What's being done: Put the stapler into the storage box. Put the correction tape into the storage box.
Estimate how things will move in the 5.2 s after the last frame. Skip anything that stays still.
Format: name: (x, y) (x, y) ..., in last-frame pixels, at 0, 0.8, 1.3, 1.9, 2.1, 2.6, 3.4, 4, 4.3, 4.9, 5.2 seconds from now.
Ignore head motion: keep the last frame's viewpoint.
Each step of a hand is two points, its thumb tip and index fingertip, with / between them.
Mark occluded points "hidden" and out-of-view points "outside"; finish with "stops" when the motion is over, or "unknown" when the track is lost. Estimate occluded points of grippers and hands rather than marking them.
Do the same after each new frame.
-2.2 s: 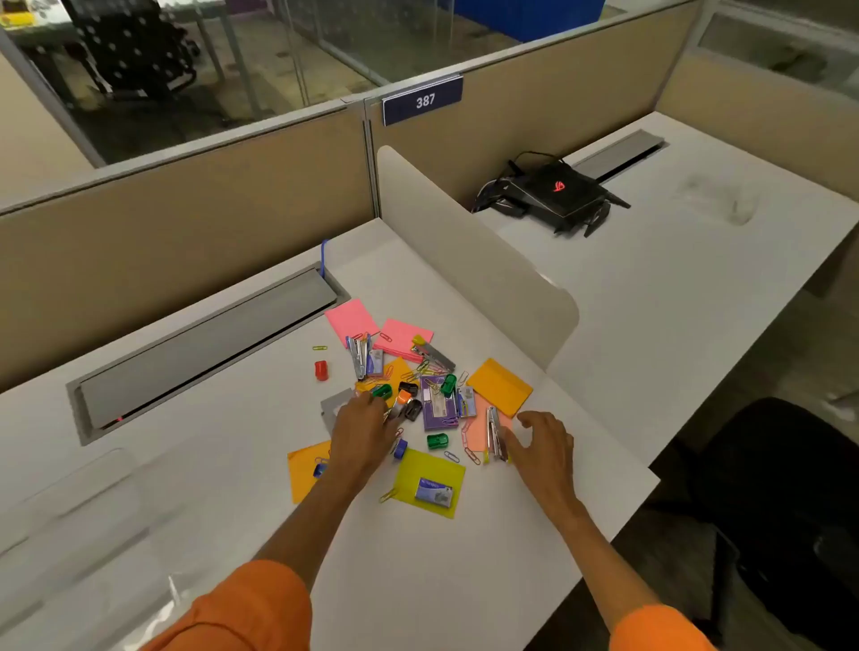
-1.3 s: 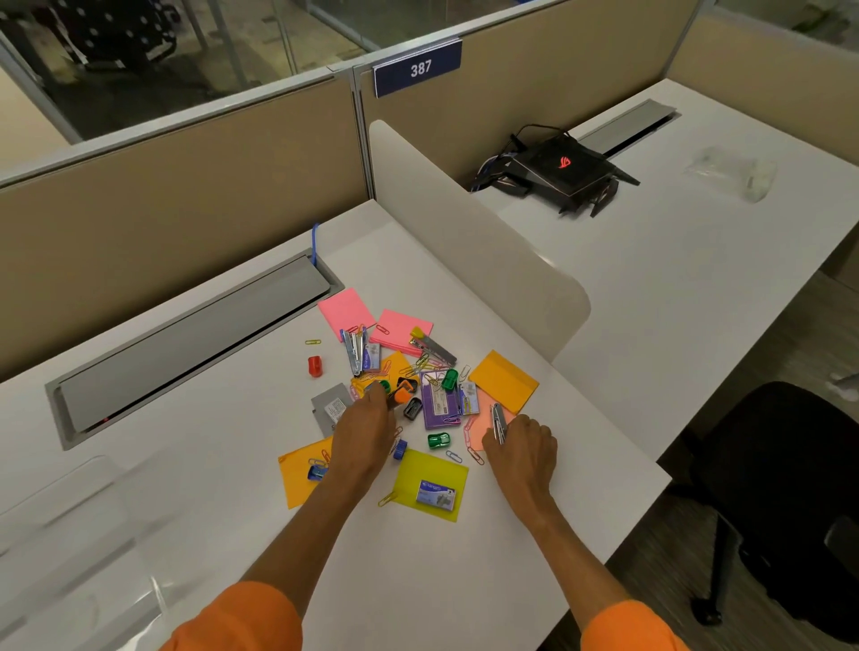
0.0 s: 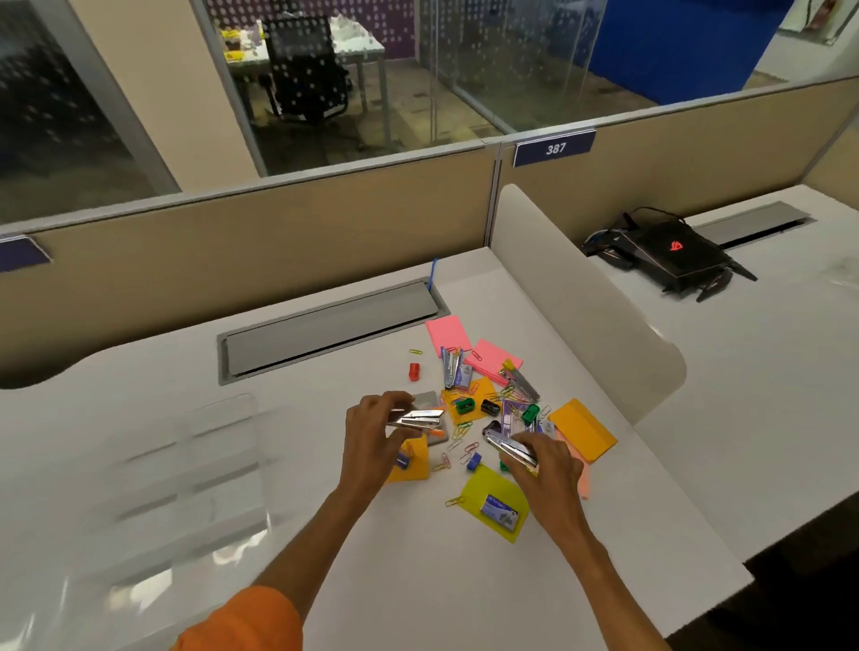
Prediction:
silver stapler with orange tip: (417, 420) (112, 572) (120, 594) (128, 595) (155, 574) stops
silver stapler with yellow tip: (511, 448) (258, 521) (192, 564) (153, 584) (112, 613) (83, 639) (122, 629) (122, 629) (122, 629) hidden hidden
left hand: (419, 431)/(412, 403) (122, 581)/(102, 551) (125, 609)/(111, 574) (104, 594)/(95, 564) (38, 599)/(14, 579) (33, 620)/(10, 595) (116, 546)/(118, 504) (291, 478)/(287, 441) (373, 456)/(364, 423) (436, 438)/(421, 410) (445, 436)/(422, 403)
right hand: (508, 456)/(514, 442) (269, 526)/(267, 517) (208, 567)/(210, 554) (170, 587)/(176, 569) (119, 620)/(132, 593) (102, 639)/(120, 614) (242, 518)/(263, 460) (395, 485)/(414, 439) (466, 480)/(486, 438) (514, 469)/(535, 433) (521, 470)/(541, 438)

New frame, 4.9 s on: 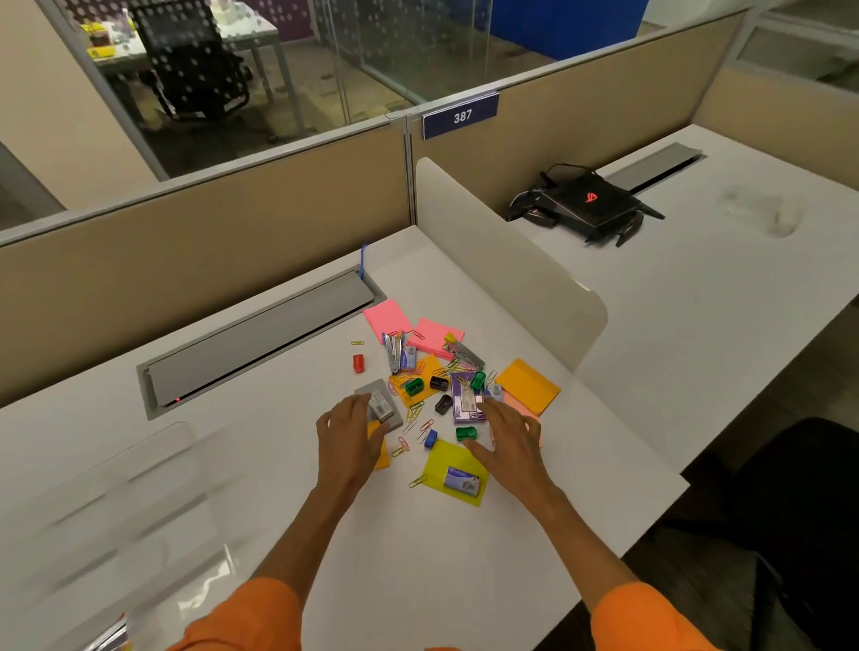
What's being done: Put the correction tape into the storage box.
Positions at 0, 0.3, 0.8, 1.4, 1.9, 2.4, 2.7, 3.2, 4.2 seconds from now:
small blue and white packet: (381, 407) (381, 404) (389, 400) (393, 429) (389, 417) (380, 411) (375, 406) hidden hidden
small blue and white packet: (462, 481) (462, 481) (462, 481) (462, 482) (479, 440) (495, 419) (507, 433) hidden hidden
left hand: (387, 424)/(368, 400) (397, 420)/(370, 392) (399, 414)/(378, 385) (405, 446)/(385, 413) (403, 437)/(385, 400) (374, 400)/(383, 388) (363, 371)/(388, 377) (397, 367)/(393, 351) (389, 363)/(394, 335)
right hand: (468, 437)/(482, 399) (475, 437)/(489, 402) (479, 442)/(488, 415) (454, 491)/(469, 471) (470, 452)/(482, 428) (495, 412)/(488, 400) (492, 402)/(492, 408) (490, 401)/(501, 377) (503, 409)/(504, 379)

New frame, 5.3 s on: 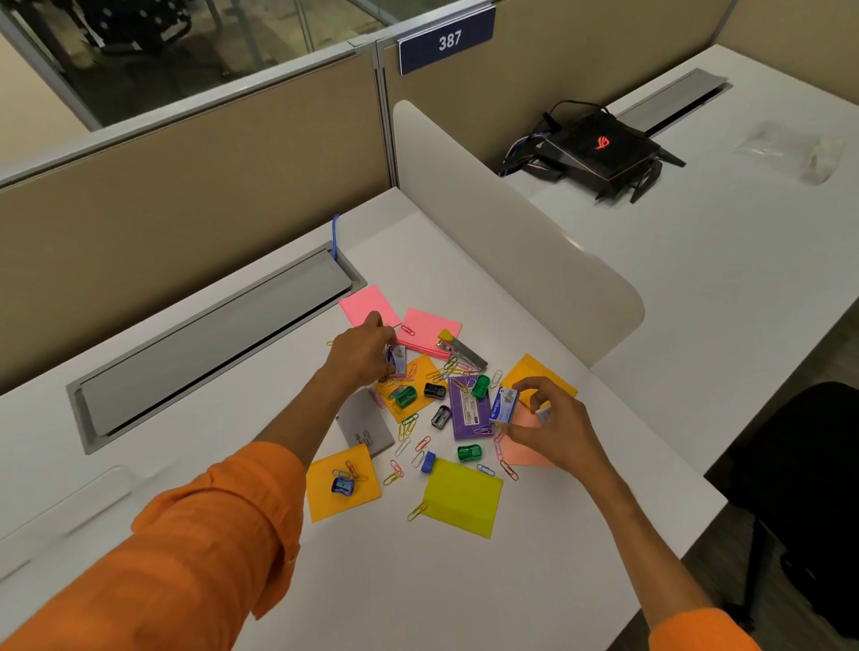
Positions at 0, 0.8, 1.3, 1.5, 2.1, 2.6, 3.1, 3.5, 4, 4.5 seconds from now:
small blue and white packet: hidden hidden hidden (369, 390) (369, 408) (318, 462) (130, 608) outside outside hidden
small blue and white packet: hidden hidden hidden (524, 422) (484, 426) (387, 457) (212, 570) outside outside hidden
small blue and white packet: (397, 358) (400, 361) (390, 347) (378, 359) (364, 388) (305, 444) (102, 598) outside outside hidden
small blue and white packet: (503, 405) (497, 406) (491, 391) (488, 389) (462, 396) (362, 435) (173, 558) outside outside hidden
left hand: (391, 371)/(389, 343) (401, 373)/(393, 346) (382, 342)/(397, 351) (374, 351)/(394, 352) (356, 364)/(383, 353) (244, 434)/(318, 401) outside/(110, 542) outside outside outside
right hand: (498, 425)/(513, 391) (495, 429)/(511, 392) (493, 410)/(502, 385) (492, 404)/(495, 382) (471, 397)/(457, 376) (419, 398)/(365, 408) (216, 508)/(172, 531) (99, 613)/(75, 644) (130, 628)/outside (118, 621)/(109, 628)

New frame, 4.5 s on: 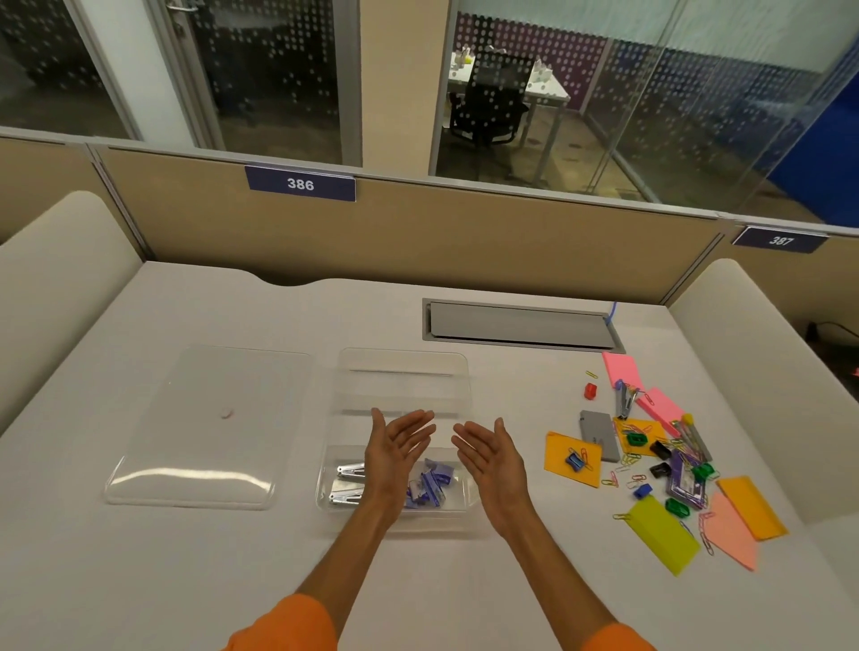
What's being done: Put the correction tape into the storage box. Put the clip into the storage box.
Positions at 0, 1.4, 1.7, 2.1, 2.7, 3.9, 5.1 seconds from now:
blue pencil sharpener: (574, 462) (574, 462) (574, 462) (579, 455) (590, 439) (582, 447) (545, 415)
blue pencil sharpener: (643, 491) (643, 491) (643, 491) (643, 491) (646, 491) (609, 448) (556, 422)
left hand: (382, 410)/(424, 416) (588, 462)/(577, 455) (588, 474)/(570, 459) (589, 467)/(579, 453) (603, 453)/(591, 435) (562, 413)/(601, 422) (530, 385)/(561, 392)
right hand: (495, 423)/(466, 427) (715, 501)/(692, 495) (722, 506)/(701, 498) (690, 490)/(686, 490) (636, 494)/(648, 484) (601, 453)/(612, 435) (592, 389)/(598, 377)

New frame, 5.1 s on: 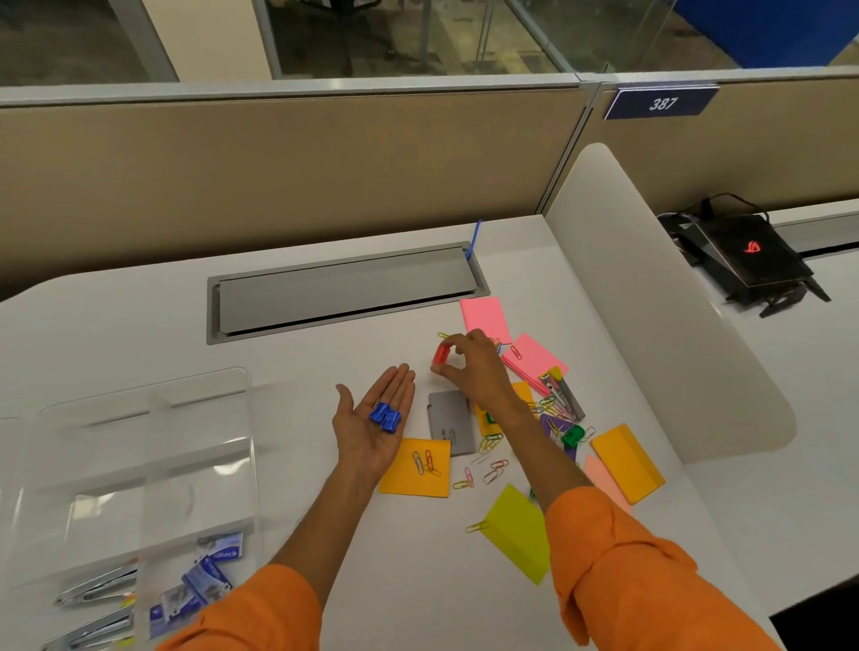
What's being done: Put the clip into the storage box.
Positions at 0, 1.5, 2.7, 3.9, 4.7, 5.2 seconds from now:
blue pencil sharpener: (380, 413) (420, 431) (424, 432) hidden hidden hidden
blue pencil sharpener: (391, 421) (430, 442) (432, 444) (439, 443) (441, 446) (449, 452)
red pencil sharpener: (442, 353) (435, 415) (437, 415) (435, 414) (443, 420) (448, 424)
black pencil sharpener: hidden (530, 420) (448, 405) (448, 406) (454, 410) (460, 411)
black pencil sharpener: (527, 449) (527, 449) (527, 449) (527, 449) (527, 448) (470, 425)
green pencil sharpener: (499, 415) (499, 415) (499, 415) (423, 435) (423, 429) (434, 436)
left hand: (348, 384)/(397, 378) (395, 392)/(446, 398) (390, 395)/(447, 397) (419, 409)/(454, 397) (422, 406)/(459, 398) (429, 410)/(469, 403)
right hand: (433, 367)/(443, 345) (525, 428)/(533, 417) (524, 419)/(521, 401) (422, 447)/(434, 424) (523, 454)/(521, 434) (459, 429)/(475, 419)

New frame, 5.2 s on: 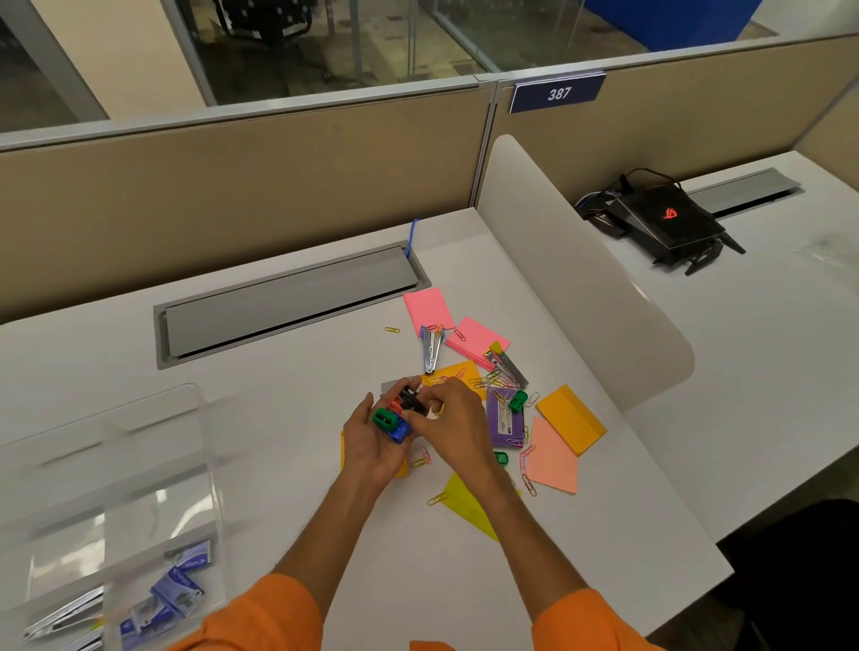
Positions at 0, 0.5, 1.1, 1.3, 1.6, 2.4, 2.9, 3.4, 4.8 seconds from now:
blue pencil sharpener: (400, 432) (394, 429) (398, 433) (402, 435) (404, 435) (407, 433) (405, 435) (414, 441) (318, 454)
black pencil sharpener: (415, 403) (397, 405) (403, 409) (407, 410) (412, 406) (410, 410) (408, 410) hidden (309, 433)
green pencil sharpener: (385, 420) (379, 417) (384, 422) (387, 424) (392, 418) (392, 420) (389, 419) (399, 426) (296, 445)
green pencil sharpener: (501, 458) (501, 458) (497, 457) (490, 443) (409, 427) (388, 433) (386, 434) (395, 441) (294, 465)
green pencil sharpener: (518, 400) (518, 400) (518, 400) (518, 400) (518, 400) (519, 400) (520, 398) (423, 405) (312, 418)
left hand: (377, 397)/(414, 385) (373, 395)/(411, 384) (375, 397)/(416, 389) (380, 398)/(418, 391) (386, 397)/(421, 390) (383, 400)/(419, 387) (381, 401)/(417, 390) (391, 404)/(423, 396) (278, 426)/(314, 399)
right hand: (403, 407)/(419, 397) (460, 399)/(464, 390) (490, 466)/(497, 443) (474, 448)/(486, 432) (400, 430)/(414, 414) (515, 412)/(535, 395) (504, 409)/(522, 390) (425, 418)/(420, 385) (359, 404)/(326, 390)

